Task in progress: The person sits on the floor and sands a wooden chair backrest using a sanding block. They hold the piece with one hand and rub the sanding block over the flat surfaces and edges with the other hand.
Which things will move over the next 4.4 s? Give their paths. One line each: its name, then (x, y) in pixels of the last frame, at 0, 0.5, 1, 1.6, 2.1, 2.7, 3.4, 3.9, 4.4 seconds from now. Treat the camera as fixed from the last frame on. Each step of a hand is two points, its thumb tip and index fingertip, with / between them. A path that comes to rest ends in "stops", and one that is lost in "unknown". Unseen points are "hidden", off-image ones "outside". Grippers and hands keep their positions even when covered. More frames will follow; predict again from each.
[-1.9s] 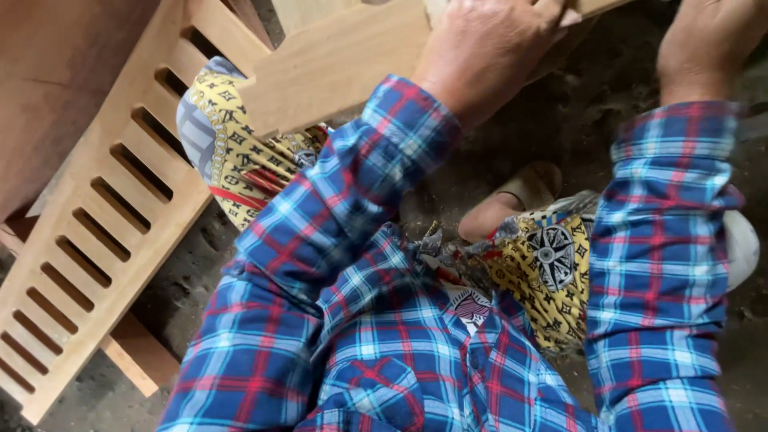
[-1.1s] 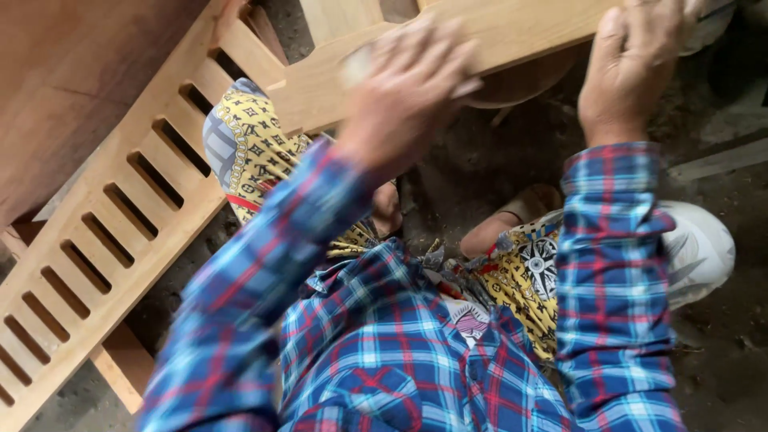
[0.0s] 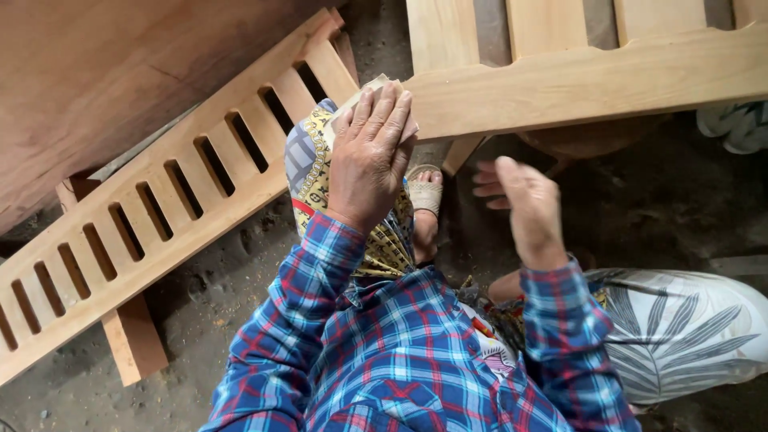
short slatted wooden chair backrest: (576, 54) (575, 31) (583, 52) (603, 54) (590, 106) (600, 113) (601, 75) (595, 71) (595, 71)
sanding block with sandpaper: (372, 116) (378, 140) (472, 121) (503, 98) (503, 74) (512, 81) (506, 124) (509, 112) (509, 115)
left hand: (413, 133)/(408, 95) (421, 168)/(424, 129) (501, 155)/(515, 122) (520, 135)/(549, 111) (510, 83)/(509, 81) (518, 91)/(513, 89) (527, 154)/(544, 140) (518, 148)/(553, 129) (511, 154)/(546, 146)
right hand: (506, 159)/(483, 164) (467, 144)/(447, 157) (545, 181)/(532, 188) (570, 199)/(560, 200) (570, 195)/(559, 190) (579, 194)/(570, 186) (579, 197)/(572, 191) (580, 195)/(574, 205) (582, 200)/(574, 195)

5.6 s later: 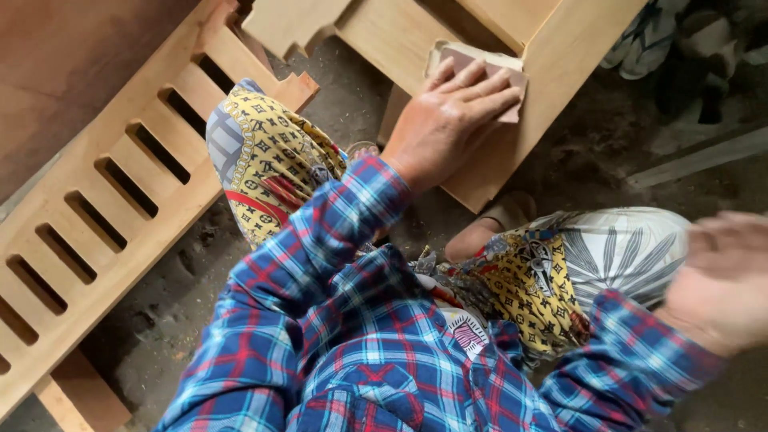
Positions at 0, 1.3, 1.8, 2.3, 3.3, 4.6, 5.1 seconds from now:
short slatted wooden chair backrest: (492, 24) outside outside outside outside outside outside
sanding block with sandpaper: (478, 80) (527, 83) (540, 120) (544, 67) (465, 79) (512, 115) (366, 56)
left hand: (501, 119)/(516, 98) (555, 124)/(577, 92) (564, 160)/(587, 127) (570, 104)/(598, 64) (481, 111)/(507, 86) (513, 152)/(545, 131) (394, 91)/(409, 64)
right hand: (754, 222)/(726, 200) (540, 165)/(540, 151) (564, 191)/(560, 168) (586, 129)/(577, 113) (615, 149)/(589, 128) (599, 168)/(613, 160) (609, 166)/(638, 149)

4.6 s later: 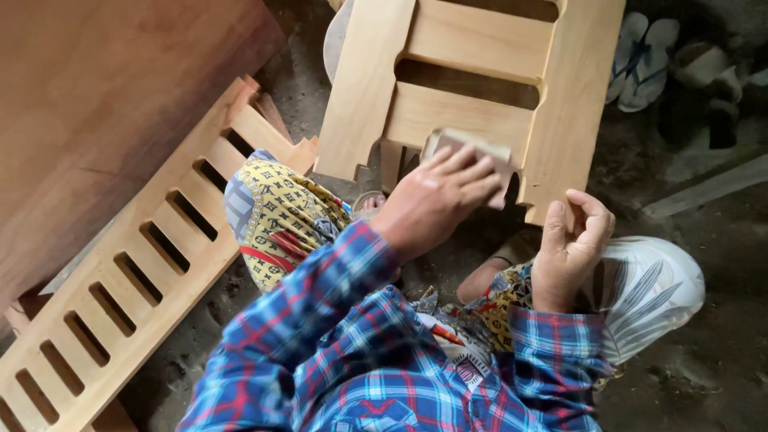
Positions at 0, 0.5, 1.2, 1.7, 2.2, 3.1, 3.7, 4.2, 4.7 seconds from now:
short slatted wooden chair backrest: (478, 48) (474, 56) (485, 104) (490, 117) (490, 116) (483, 28) (486, 10) (492, 15) (487, 27)
sanding block with sandpaper: (468, 164) (337, 128) (373, 135) (371, 138) (372, 137) (382, 29) outside (368, 159) hidden
left hand: (474, 197)/(500, 176) (364, 153)/(375, 131) (396, 157)/(404, 133) (389, 162)/(404, 141) (391, 159)/(403, 140) (404, 55)/(400, 53) (390, 16)/(397, 9) (377, 176)/(396, 154) unknown
right hand: (560, 205)/(574, 196) (571, 202)/(600, 184) (605, 193)/(612, 177) (602, 194)/(609, 175) (600, 193)/(608, 175) (591, 191)/(604, 174) (594, 186)/(606, 169) (607, 192)/(616, 176) (604, 185)/(612, 170)

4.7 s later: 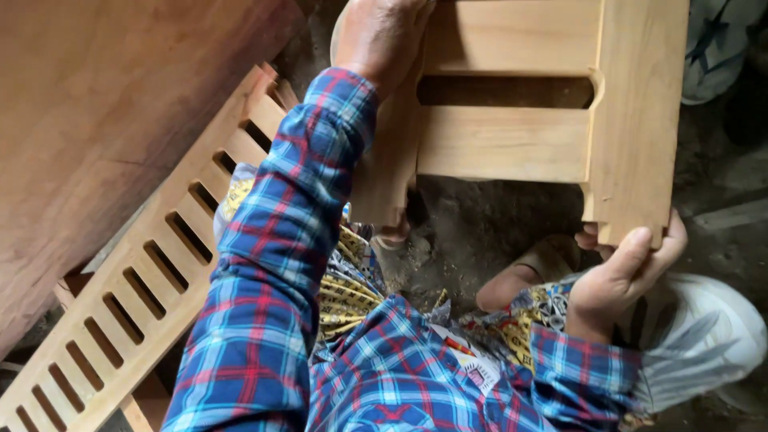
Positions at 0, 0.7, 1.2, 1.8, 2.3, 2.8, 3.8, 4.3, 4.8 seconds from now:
short slatted wooden chair backrest: (516, 48) (513, 69) (518, 71) (528, 152) (530, 121) (518, 49) outside (485, 1) (502, 41)
sanding block with sandpaper: hidden hidden (366, 189) (382, 148) (395, 114) (390, 117) (404, 57) (424, 169) (331, 25)
right hand: (648, 232)/(660, 209) (641, 232)/(655, 204) (654, 237)/(669, 215) (667, 225)/(676, 202) (670, 224)/(678, 203) (669, 224)/(679, 202) (656, 225)/(595, 194) (474, 225)/(471, 227) (545, 270)/(534, 268)

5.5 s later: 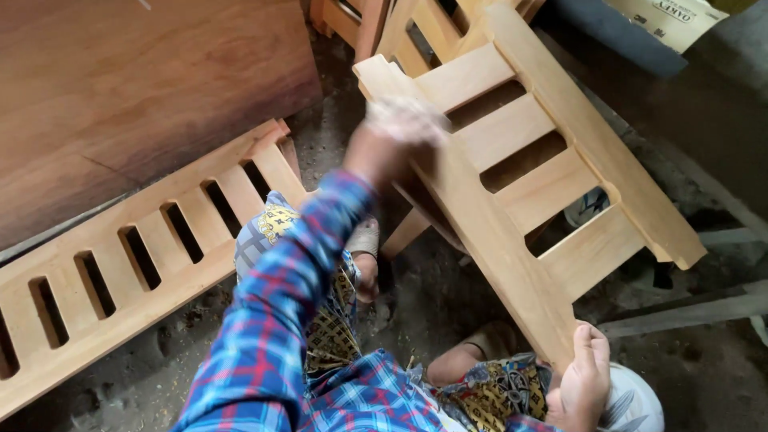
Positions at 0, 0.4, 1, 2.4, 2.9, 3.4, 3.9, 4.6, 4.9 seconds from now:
sanding block with sandpaper: (407, 122) (516, 245) (396, 115) (387, 110) (472, 190) (522, 249) (376, 95) (424, 140) (472, 192)
left hand: (419, 144)/(443, 137) (517, 268)/(530, 263) (413, 127)/(426, 122) (404, 138)/(405, 108) (465, 203)/(480, 198) (526, 278)/(535, 261) (400, 117)/(407, 103) (431, 161)/(455, 155) (473, 218)/(501, 215)

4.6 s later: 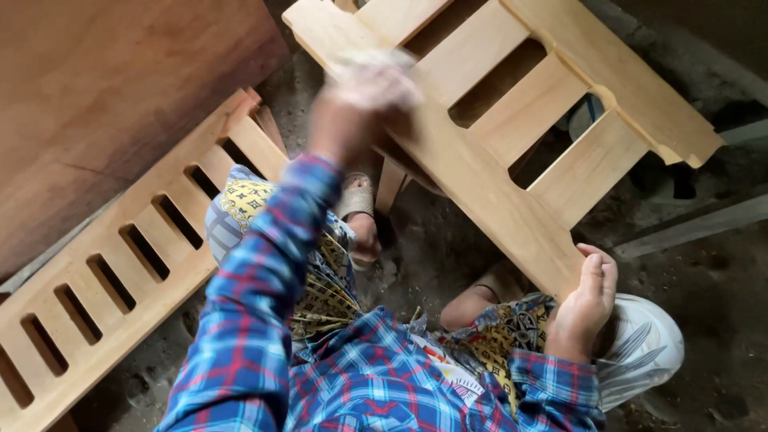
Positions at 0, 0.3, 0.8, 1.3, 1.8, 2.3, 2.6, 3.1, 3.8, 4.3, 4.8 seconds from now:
sanding block with sandpaper: (377, 76) (440, 126) (327, 47) (523, 217) (485, 172) (349, 66) (523, 214) (334, 52) (337, 46) (538, 247) (394, 92)
left hand: (390, 100)/(415, 86) (446, 156)/(476, 147) (363, 70)/(370, 54) (509, 247)/(534, 245) (488, 200)/(504, 190) (382, 90)/(386, 74) (521, 245)/(539, 229) (374, 72)/(366, 53) (372, 71)/(379, 57) (530, 283)/(546, 268) (413, 114)/(424, 101)

